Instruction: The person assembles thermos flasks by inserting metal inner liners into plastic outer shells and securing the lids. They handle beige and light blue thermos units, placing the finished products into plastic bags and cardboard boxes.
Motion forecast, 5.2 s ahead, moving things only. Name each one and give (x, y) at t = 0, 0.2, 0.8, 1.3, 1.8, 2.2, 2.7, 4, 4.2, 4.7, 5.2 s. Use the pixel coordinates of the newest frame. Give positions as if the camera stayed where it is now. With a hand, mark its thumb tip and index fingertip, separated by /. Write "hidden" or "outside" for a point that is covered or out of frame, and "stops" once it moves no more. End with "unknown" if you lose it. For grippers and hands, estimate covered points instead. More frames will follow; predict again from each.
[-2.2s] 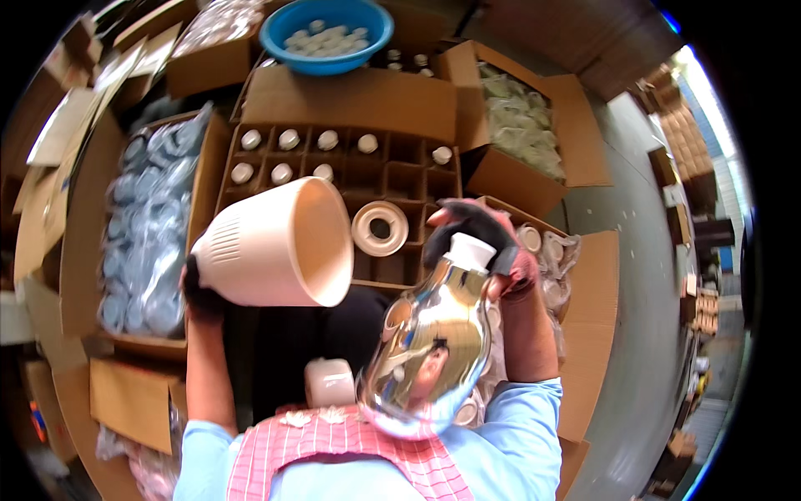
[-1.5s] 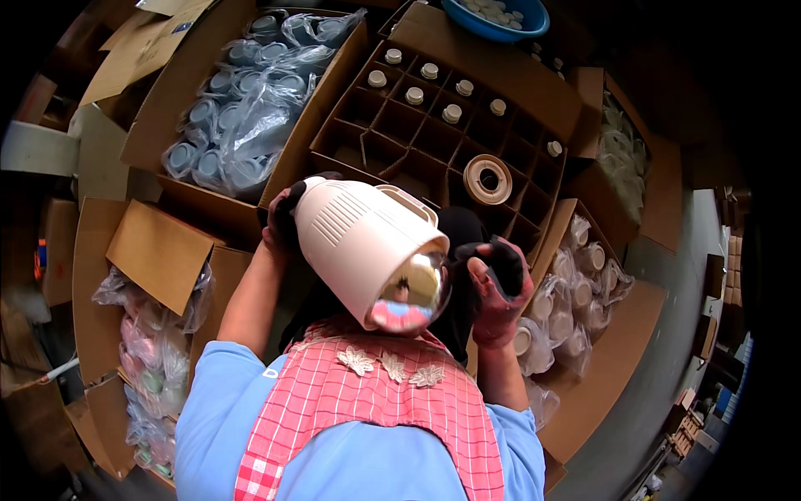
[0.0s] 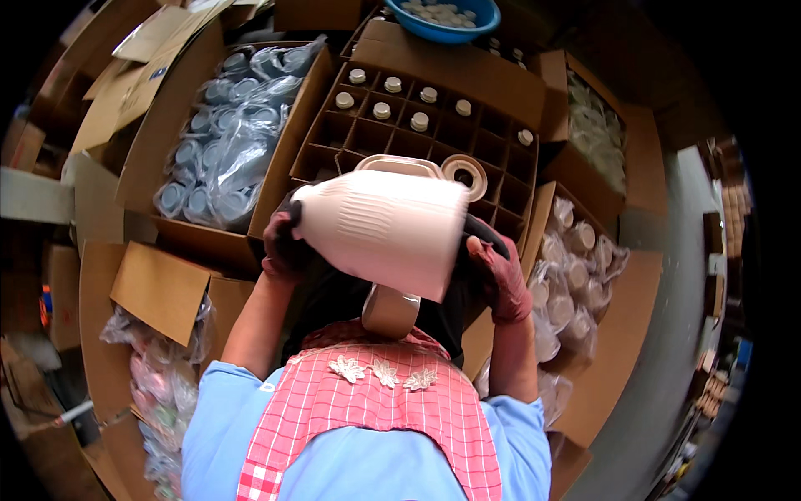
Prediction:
beige plastic thermos shell: (382, 229) (355, 231) (347, 223) (362, 226) (352, 214) (348, 213) (358, 204) (385, 227) (387, 219) (400, 203) (382, 230)
shiny silver inner liner: hidden (391, 230) (404, 222) (395, 215) (388, 210) (384, 208) hidden hidden hidden hidden hidden
beige threaded base ring: (464, 177) (464, 177) (464, 177) (464, 177) (465, 181) (463, 180) (437, 183) (461, 216) (467, 209) (485, 192) (456, 217)
left hand: (303, 216)/(322, 189) (294, 223)/(316, 209) (279, 200)/(304, 201) (275, 231)/(298, 199) (273, 214)/(296, 202) (269, 210)/(290, 204) (282, 208)/(297, 210) (341, 218)/(353, 199) (333, 207)/(352, 192) (288, 212)/(318, 198) (345, 209)/(366, 196)
right hand: (470, 240)/(452, 220) (452, 240)/(455, 205) (410, 262)/(428, 191) (412, 224)/(423, 214) (452, 210)/(468, 184) (458, 183)/(466, 178) (437, 249)/(448, 196) (451, 291)/(473, 233) (455, 279)/(479, 222) (518, 233)/(488, 182) (466, 314)/(460, 223)

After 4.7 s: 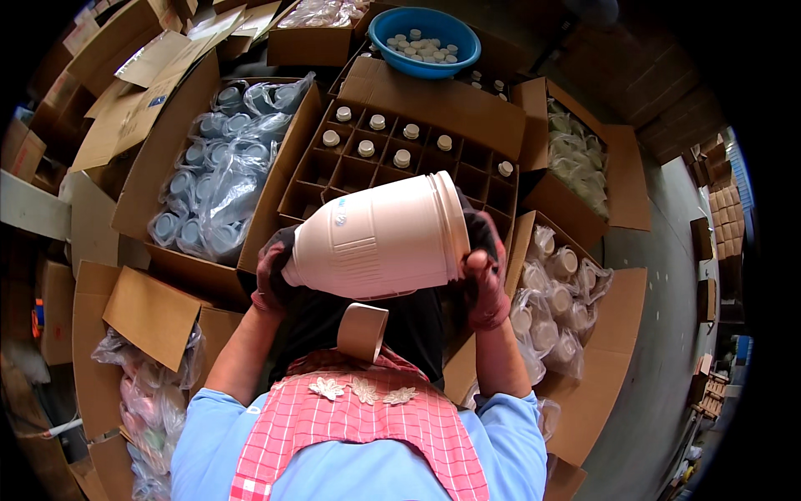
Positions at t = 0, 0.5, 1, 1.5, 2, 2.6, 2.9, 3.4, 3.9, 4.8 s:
beige plastic thermos shell: (372, 239) (356, 265) (375, 229) (357, 239) (366, 229) (346, 253) (364, 232) (355, 250) (364, 236) (369, 231)
beige threaded base ring: (451, 225) (415, 252) (470, 205) (446, 222) (445, 203) (407, 237) (444, 204) (421, 227) (448, 210) (446, 205)
left hand: (271, 249)/(299, 236) (324, 246)/(344, 233) (299, 269)/(289, 217) (277, 252)/(294, 231) (317, 259)/(308, 228) (321, 259)/(324, 228) (302, 277)/(278, 245) (332, 278)/(325, 240) (276, 252)/(296, 225) (304, 281)/(300, 234)
right hand: (479, 262)/(455, 215) (431, 339)/(420, 257) (500, 237)/(462, 192) (453, 271)/(458, 217) (492, 283)/(476, 187) (427, 320)/(411, 268) (443, 234)/(442, 194) (442, 291)/(432, 246) (459, 237)/(444, 183) (497, 253)/(471, 166)

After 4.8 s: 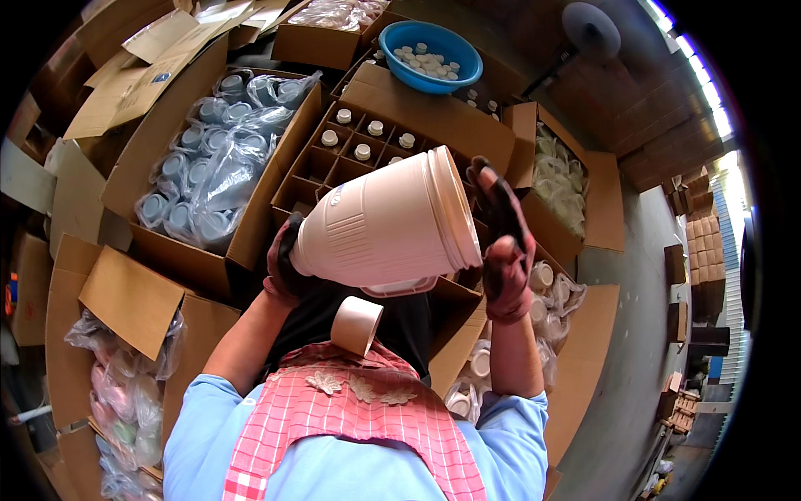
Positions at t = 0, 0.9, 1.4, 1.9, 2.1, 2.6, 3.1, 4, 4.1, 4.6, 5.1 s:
beige plastic thermos shell: (378, 225) (367, 234) (370, 239) (373, 238) (372, 240) (377, 236) (374, 224) (364, 213) (372, 230) (385, 229) (386, 227)
beige threaded base ring: (457, 207) (437, 212) (435, 214) (440, 205) (438, 206) (451, 210) (446, 205) (445, 210) (452, 230) (459, 233) (466, 227)
left hand: (310, 269)/(309, 223) (347, 269)/(338, 229) (339, 275)/(328, 239) (354, 279)/(348, 240) (353, 280)/(349, 240) (339, 266)/(329, 233) (327, 259)/(317, 225) (302, 240)/(275, 197) (298, 244)/(283, 200) (310, 254)/(288, 206) (304, 237)/(301, 200)
right hand: (511, 248)/(485, 175) (458, 309)/(460, 222) (446, 248)/(458, 231) (461, 262)/(476, 246) (455, 270)/(472, 251) (472, 258)/(477, 245) (465, 264)/(465, 197) (491, 235)/(463, 198) (445, 265)/(451, 214) (484, 262)/(454, 222) (444, 270)/(462, 224)

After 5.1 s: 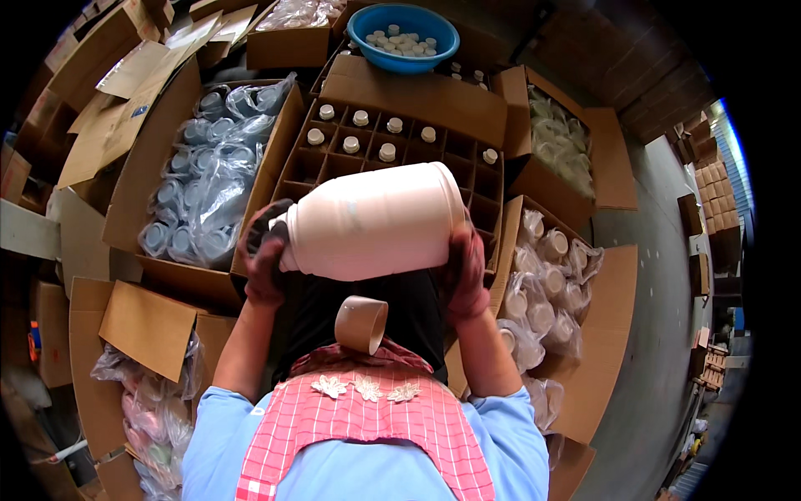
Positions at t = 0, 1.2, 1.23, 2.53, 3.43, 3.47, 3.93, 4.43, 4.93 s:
beige plastic thermos shell: (370, 223) (356, 270) (356, 269) (372, 242) (376, 318) (368, 316) (252, 255) (262, 245) (285, 235)
beige threaded base ring: (456, 209) (419, 268) (420, 266) (476, 238) (372, 224) (364, 225) (209, 197) (222, 189) (235, 181)
beige thermos cup lid: (360, 324) (360, 324) (360, 324) (360, 324) (359, 333) (359, 333) (358, 338) (389, 348) (412, 313)
left hand: (289, 246)/(282, 209) (317, 250)/(326, 230) (318, 251)/(325, 230) (273, 256)/(269, 202) (313, 290)/(335, 256) (312, 291)/(334, 261) (230, 277)/(245, 250) (249, 270)/(263, 244) (282, 260)/(283, 231)
right hand: (438, 258)/(451, 206) (433, 276)/(422, 265) (435, 272)/(426, 255) (461, 241)/(461, 223) (467, 224)/(418, 204) (454, 219)/(410, 199) (350, 342)/(347, 289) (400, 365)/(378, 330) (420, 341)/(430, 269)

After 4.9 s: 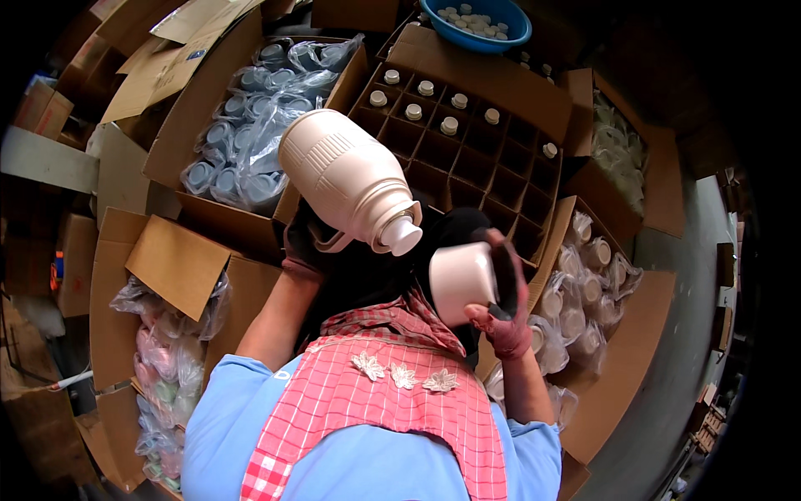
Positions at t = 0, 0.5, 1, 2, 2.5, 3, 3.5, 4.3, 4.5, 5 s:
beige plastic thermos shell: (345, 178) (387, 158) (404, 226) (423, 219) (421, 222) (421, 222) (421, 222) (423, 232) (448, 245) (482, 267)
beige threaded base ring: (306, 109) (322, 105) (418, 173) (423, 185) (434, 176) (434, 176) (434, 176) (435, 185) (473, 200) hidden
beige thermos cup lid: (462, 283) (467, 225) (391, 300) hidden hidden hidden hidden hidden hidden hidden
clear plastic bag: hidden hidden (483, 304) (480, 260) (495, 165) (451, 144) (452, 162) (442, 224) (445, 238) (500, 283)
left hand: (334, 207)/(339, 179) (331, 218)/(354, 184) (315, 230)/(326, 205) (301, 196)/(327, 185) (377, 175)/(383, 165) (430, 169)/(425, 119) (408, 174)/(403, 136) (329, 297)/(337, 283) (312, 353)/(328, 336) (322, 371)/(364, 317)
right hand: (465, 313)/(486, 242) (472, 229)/(489, 194) (549, 257)/(546, 250) (511, 262)/(501, 258) (524, 196)/(539, 186) (457, 163)/(448, 162) (509, 179)/(492, 169) (441, 338)/(434, 323) (474, 302)/(471, 276) (433, 264)/(434, 261)

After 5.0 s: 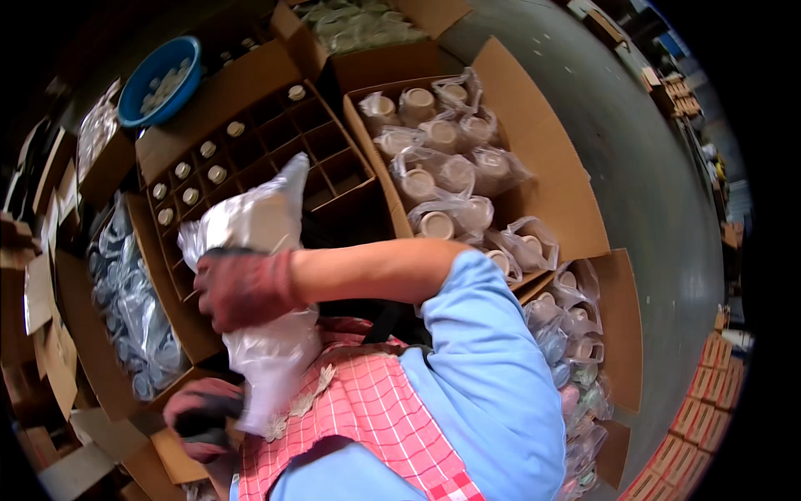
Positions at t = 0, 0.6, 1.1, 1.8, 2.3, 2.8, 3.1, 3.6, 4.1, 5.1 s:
beige plastic thermos shell: (260, 276) (525, 199) (515, 210) (508, 217) (508, 205) stops
beige thermos cup lid: hidden (538, 180) (527, 198) (511, 211) (513, 203) (513, 203) (513, 203) (513, 203) (513, 203) hidden
clear plastic bag: (260, 282) (536, 209) (530, 216) (527, 222) (523, 206) (523, 206) (523, 206) (523, 206) (523, 206) hidden
beige plastic thermos shell: (497, 264) (497, 264) (497, 264) (497, 264) (497, 264) (497, 264) (497, 264) (490, 255) (356, 225) (291, 263)
clear plastic bag: (503, 268) (503, 268) (503, 268) (503, 268) (503, 268) (503, 268) (503, 268) (489, 255) (354, 220) (376, 139)
left hand: (220, 455)/(205, 405) (213, 338)/(219, 301) (240, 324)/(246, 297) (256, 308)/(262, 288) (249, 315)/(256, 298) (249, 303)/(259, 285) (238, 300)/(252, 279) (242, 297)/(252, 281) (257, 238)/(297, 226) (229, 290)/(212, 258)
right hand: (235, 313)/(235, 310) (524, 224)/(526, 223) (523, 238)/(524, 238) (489, 234)/(501, 216) (479, 227)/(488, 204) (494, 228)/(493, 227) (558, 213)/(541, 206) (500, 220)/(506, 216) (422, 302)/(392, 289) (444, 74)/(459, 66)

